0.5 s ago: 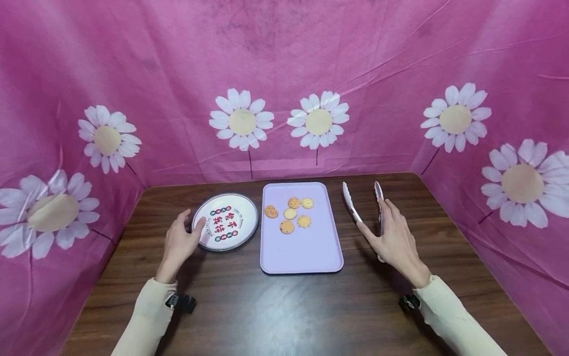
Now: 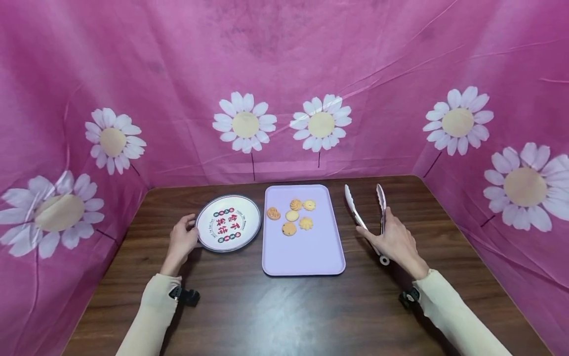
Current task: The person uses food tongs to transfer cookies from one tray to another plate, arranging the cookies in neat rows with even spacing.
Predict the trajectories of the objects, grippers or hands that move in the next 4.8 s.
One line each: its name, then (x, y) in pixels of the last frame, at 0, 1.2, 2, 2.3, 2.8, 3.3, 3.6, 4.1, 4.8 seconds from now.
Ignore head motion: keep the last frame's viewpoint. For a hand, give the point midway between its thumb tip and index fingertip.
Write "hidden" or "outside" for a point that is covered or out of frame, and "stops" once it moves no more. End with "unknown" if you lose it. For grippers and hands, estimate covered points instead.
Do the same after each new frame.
white food tongs: (371, 218) (365, 211) (352, 208) (343, 216) (334, 227) (332, 230) (331, 229) (332, 230) (324, 224)
right hand: (380, 218) (375, 217) (365, 214) (357, 222) (349, 232) (347, 233) (346, 233) (346, 233) (339, 227)

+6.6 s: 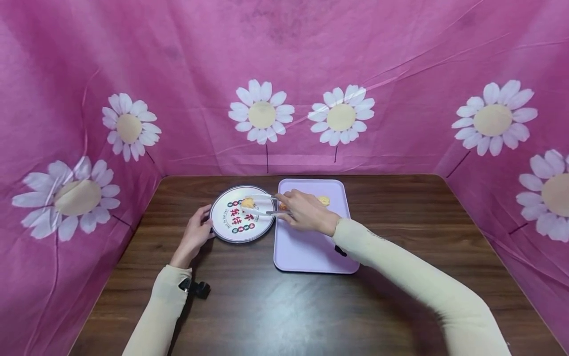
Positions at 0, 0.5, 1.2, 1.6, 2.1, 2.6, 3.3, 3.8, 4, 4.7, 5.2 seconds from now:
white food tongs: (269, 206) (259, 203) (256, 202) (258, 201) (262, 199) (277, 198) (305, 217) (316, 224) (319, 226) (328, 234) (330, 235)
yellow scalloped cookie: (248, 203) (238, 202) stops
right hand: (280, 207) (269, 203) (266, 202) (268, 202) (271, 200) (291, 201) (319, 220) (331, 228) (334, 230) (343, 238) (346, 239)

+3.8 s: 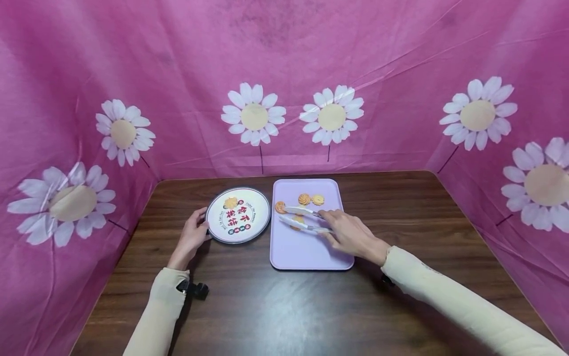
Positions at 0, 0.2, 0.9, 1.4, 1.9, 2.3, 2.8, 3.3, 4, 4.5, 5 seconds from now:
white food tongs: (310, 222) (313, 224) (322, 232) (324, 232) (323, 232) (323, 232) (322, 227) (305, 214) (285, 207) (275, 204) (270, 202)
round golden cookie: (298, 223) (298, 223) (298, 223) (299, 224) (299, 223) (299, 222) (297, 218) (280, 207) (261, 203) (253, 201) (248, 200)
right hand: (325, 225) (327, 228) (336, 235) (340, 236) (339, 236) (339, 236) (337, 230) (320, 217) (297, 210) (287, 207) (282, 205)

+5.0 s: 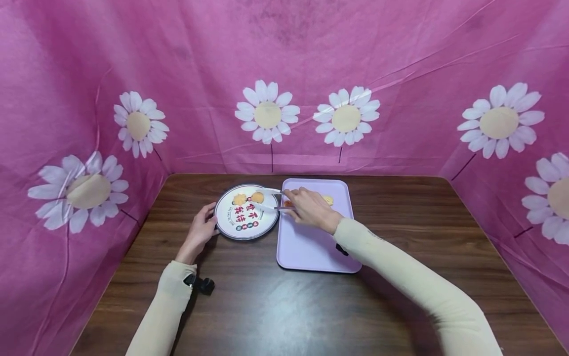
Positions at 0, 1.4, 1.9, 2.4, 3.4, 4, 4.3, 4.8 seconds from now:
white food tongs: (279, 201) (277, 201) (279, 199) (291, 192) (328, 194) (335, 203) stops
right hand: (291, 205) (286, 204) (288, 202) (302, 195) (339, 199) (348, 206) stops

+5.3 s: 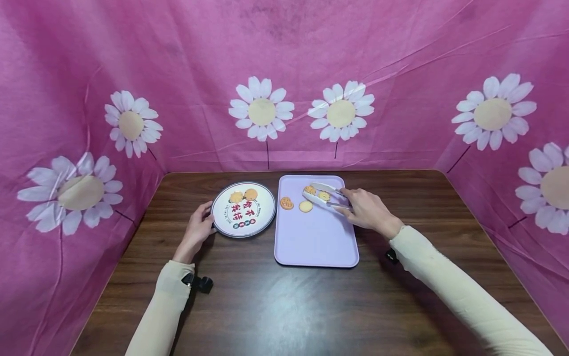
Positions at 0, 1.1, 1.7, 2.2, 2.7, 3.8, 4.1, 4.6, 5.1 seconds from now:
white food tongs: (332, 198) (320, 195) (300, 195) (290, 198) (285, 197) (280, 197) (282, 197) (293, 188) (310, 193)
ridged golden cookie: (309, 190) (297, 186) (278, 190) (267, 194) (265, 194) stops
right hand: (346, 201) (333, 197) (312, 199) (302, 202) (298, 201) (296, 200) (297, 199) (308, 192) (322, 196)

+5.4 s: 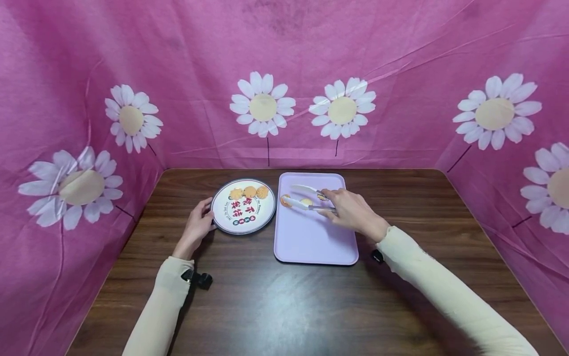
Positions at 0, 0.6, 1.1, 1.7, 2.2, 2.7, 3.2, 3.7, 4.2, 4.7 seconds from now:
white food tongs: (313, 200) (313, 202) (315, 201) (312, 200) (311, 198) (298, 192) (273, 198) (260, 205) (253, 207) (250, 206)
orange-brown speckled cookie: (285, 200) (289, 197) (293, 192) (290, 191) (289, 188) (275, 185) (253, 193) (239, 202) (233, 204) (230, 204)
right hand: (326, 203) (328, 204) (328, 203) (324, 202) (322, 199) (309, 195) (286, 200) (271, 207) (264, 209) (262, 209)

